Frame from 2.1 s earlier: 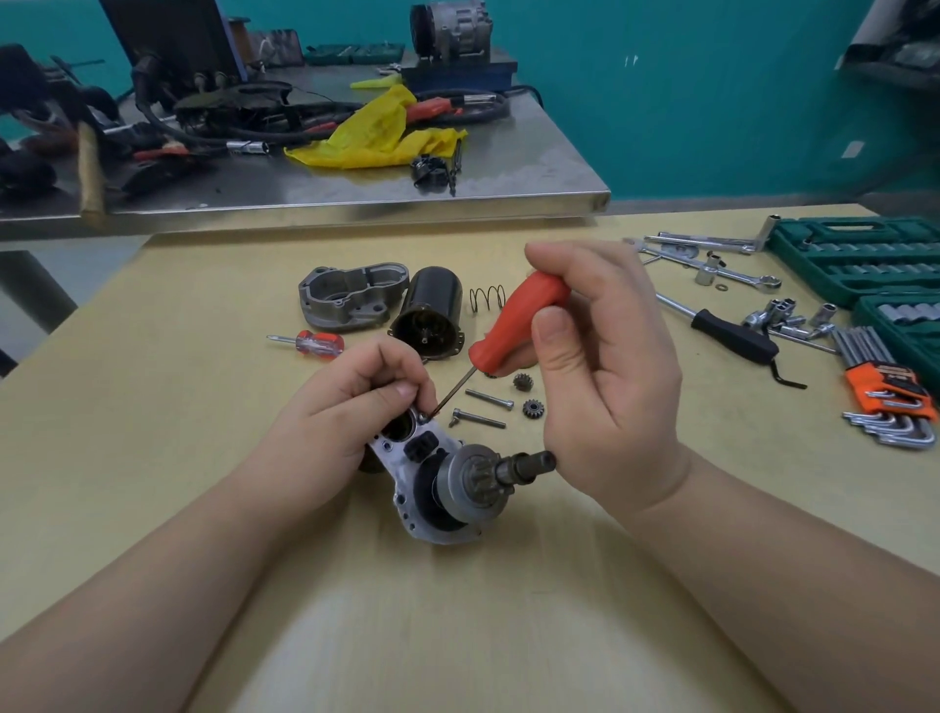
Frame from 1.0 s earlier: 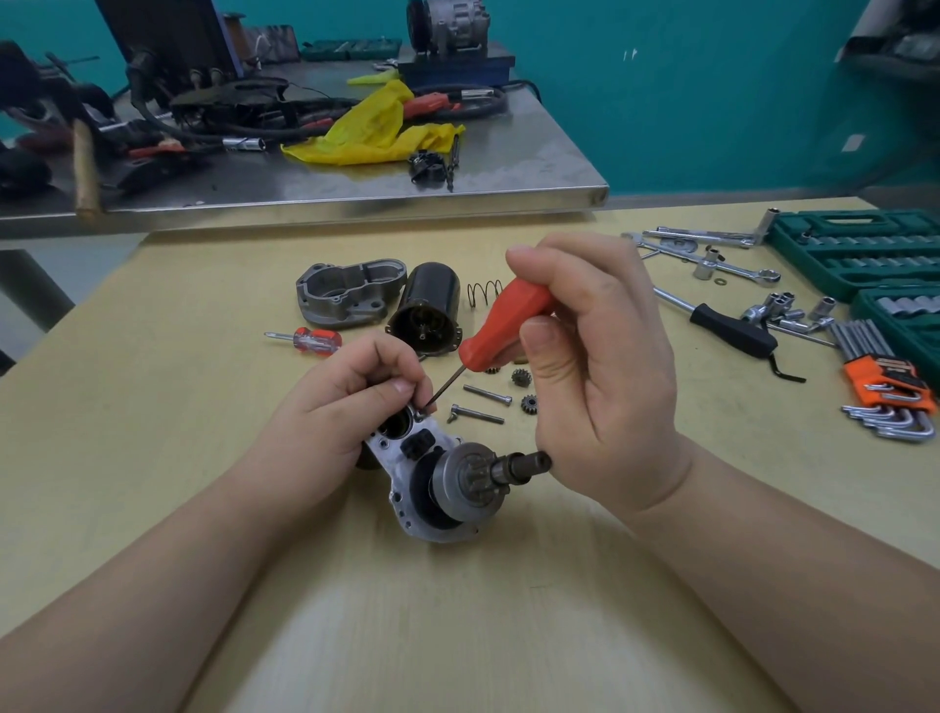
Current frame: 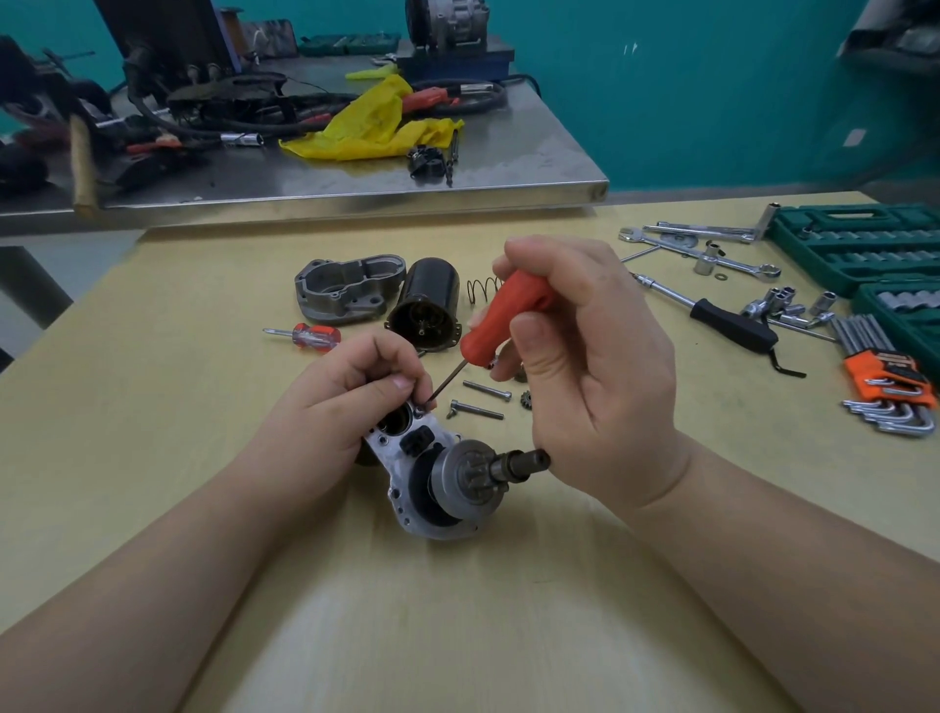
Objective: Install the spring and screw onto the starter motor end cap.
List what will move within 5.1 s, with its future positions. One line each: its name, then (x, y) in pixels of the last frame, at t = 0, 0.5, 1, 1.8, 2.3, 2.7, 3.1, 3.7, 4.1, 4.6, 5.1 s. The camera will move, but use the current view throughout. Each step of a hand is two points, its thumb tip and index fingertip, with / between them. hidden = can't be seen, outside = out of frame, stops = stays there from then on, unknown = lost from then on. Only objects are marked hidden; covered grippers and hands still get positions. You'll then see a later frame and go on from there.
right hand: (531, 300)/(513, 245) (511, 304)/(505, 253) (502, 295)/(517, 239) (505, 298)/(525, 241) (503, 304)/(512, 237) (511, 300)/(516, 243) (512, 296)/(515, 241) (505, 293)/(511, 231) (525, 282)/(515, 237) (533, 290)/(525, 220) (504, 298)/(515, 237)

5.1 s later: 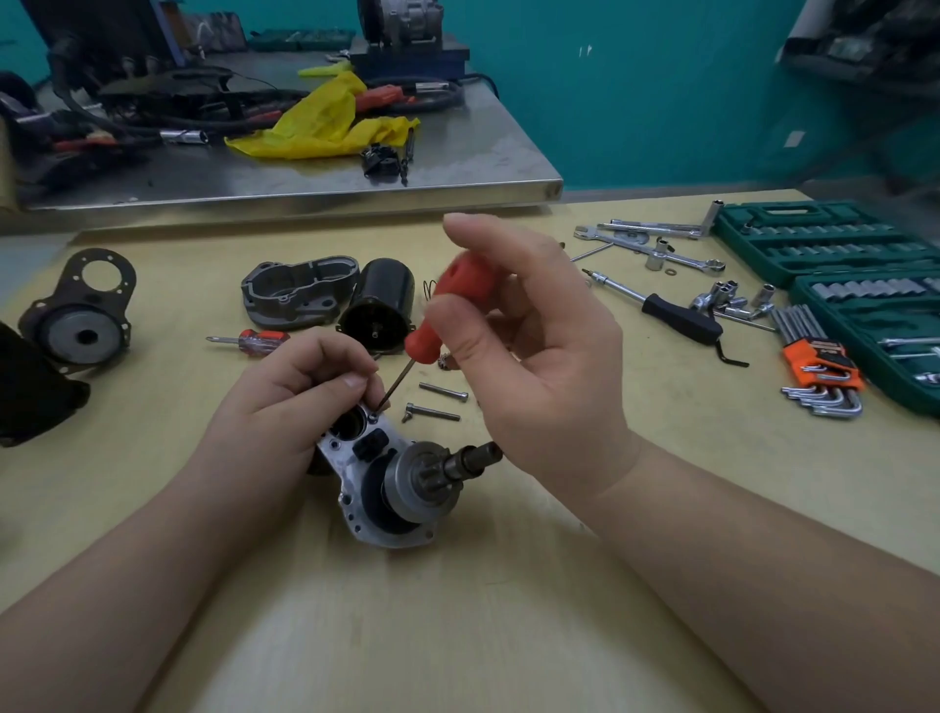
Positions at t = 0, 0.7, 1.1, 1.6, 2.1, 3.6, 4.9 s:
starter motor end cap assembly with pinion shaft: (395, 479) (396, 478) (389, 486) (368, 440) (390, 462) (393, 455) (394, 453)
red-handled screwdriver: (432, 326) (434, 332) (430, 319) (415, 314) (424, 319) (433, 321) (432, 330)
left hand: (354, 383)/(369, 375) (357, 383)/(369, 381) (351, 380)/(371, 368) (312, 369)/(328, 359) (337, 375)/(350, 363) stops
right hand: (445, 298)/(452, 236) (424, 298)/(447, 236) (448, 302)/(443, 218) (452, 314)/(433, 235) (457, 293)/(450, 217) (478, 290)/(467, 218) (460, 292)/(459, 231)

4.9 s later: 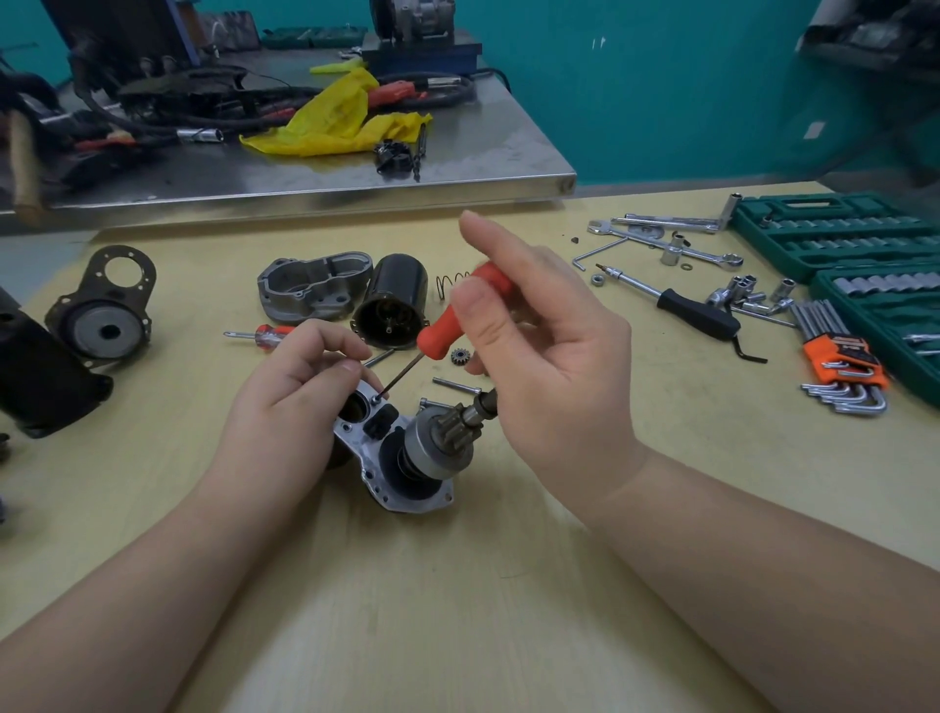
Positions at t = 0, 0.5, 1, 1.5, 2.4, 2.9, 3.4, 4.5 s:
right hand: (476, 285)/(475, 225) (495, 285)/(490, 213) (465, 288)/(465, 236) (484, 287)/(481, 214) (463, 296)/(466, 227) (483, 291)/(482, 219) stops

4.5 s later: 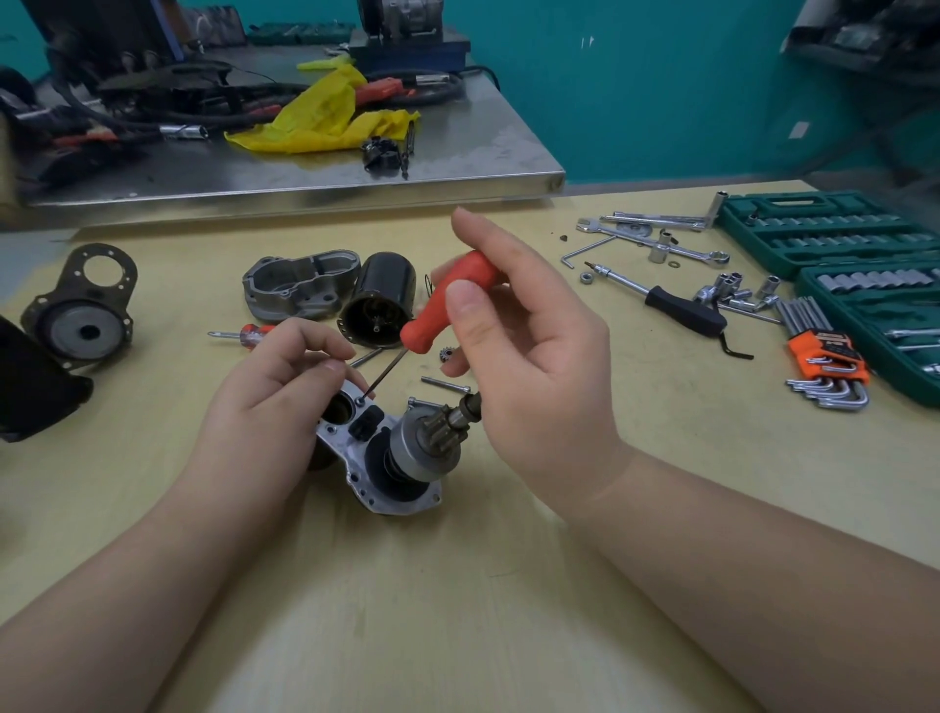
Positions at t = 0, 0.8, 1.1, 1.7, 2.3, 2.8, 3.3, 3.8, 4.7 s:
right hand: (467, 289)/(467, 220) (451, 290)/(462, 228) (457, 288)/(466, 226) (455, 287)/(458, 231) (430, 291)/(450, 249) (434, 277)/(455, 245) (439, 283)/(448, 234) (442, 270)/(479, 275) (446, 282)/(433, 275)

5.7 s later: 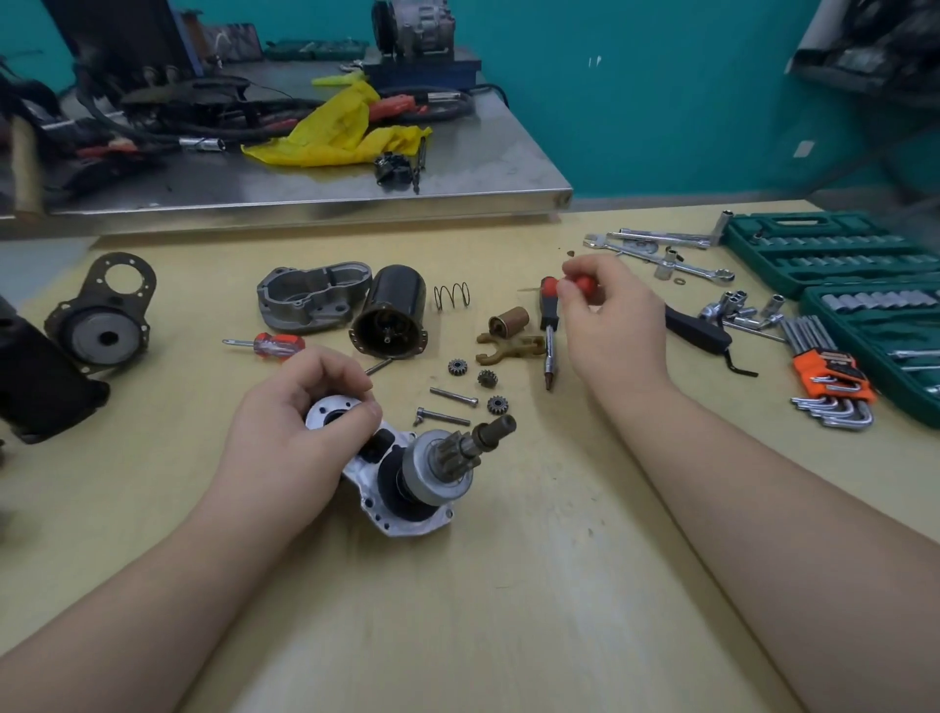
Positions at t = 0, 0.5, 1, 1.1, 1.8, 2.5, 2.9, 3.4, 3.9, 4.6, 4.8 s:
starter motor end cap assembly with pinion shaft: (405, 469) (401, 457) (390, 484) (391, 481) (390, 482) (390, 480) (423, 495) (455, 416) (441, 405) (400, 404) (396, 403)
red-handled screwdriver: (567, 287) (538, 313) (532, 320) stops
small silver screw: (419, 422) (419, 422) (419, 422) (415, 420) (433, 353) (402, 351) (434, 340) (493, 280) (481, 299) (412, 406) (405, 414)
left hand: (371, 411)/(367, 396) (355, 379)/(358, 397) (334, 373)/(353, 413) (333, 371)/(353, 411) (334, 368)/(356, 405) (336, 368)/(360, 400) (385, 389)/(396, 411) (454, 466)/(414, 357) (447, 448)/(414, 370) (441, 445)/(404, 376) (439, 442)/(406, 372)
right hand: (564, 279)/(560, 268) (522, 316)/(525, 304) (416, 420)/(410, 403) (416, 417)/(408, 405) (431, 366)/(441, 358) (441, 325)/(387, 348) (434, 353)/(421, 334) (495, 296)/(488, 277) (499, 305)/(492, 298) (435, 396)/(431, 400) (435, 412)/(425, 410)

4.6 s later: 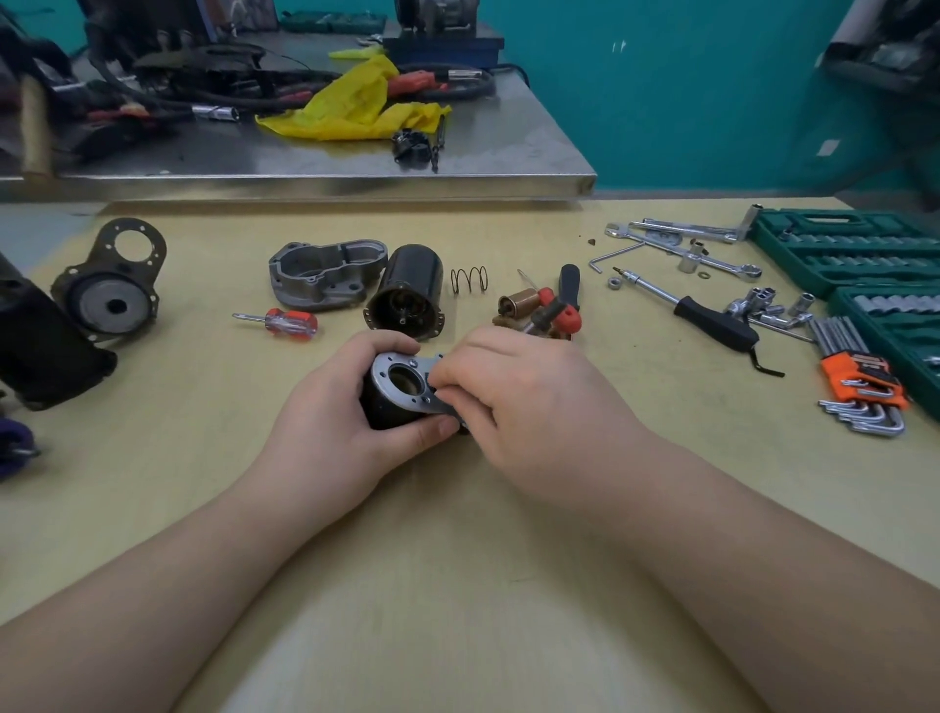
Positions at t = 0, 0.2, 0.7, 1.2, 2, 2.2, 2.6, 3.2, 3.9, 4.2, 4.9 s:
starter motor end cap assembly with pinion shaft: (417, 387) (413, 386) (408, 384) (402, 384) (418, 385) (420, 385) (423, 385) (443, 386) (437, 389) (411, 414) (354, 391)
stubby clear-and-red screwdriver: (285, 322) (285, 322) (285, 322) (285, 322) (285, 322) (285, 322) (285, 322) (285, 322) (285, 322) (285, 322) (249, 327)
left hand: (457, 432)/(421, 358) (457, 428)/(424, 355) (445, 430)/(425, 356) (442, 430)/(424, 355) (454, 427)/(425, 351) (447, 424)/(424, 351) (438, 413)/(426, 357) (418, 385)/(407, 341) (409, 383)/(404, 350) (407, 386)/(403, 373) (398, 398)/(393, 388)
right hand: (454, 380)/(449, 384) (452, 397)/(442, 395) (458, 423)/(437, 411) (451, 413)/(424, 402) (453, 382)/(421, 375) (452, 393)/(423, 386) (447, 395)/(436, 409) (588, 281)/(575, 278) (306, 244)/(302, 243) unknown

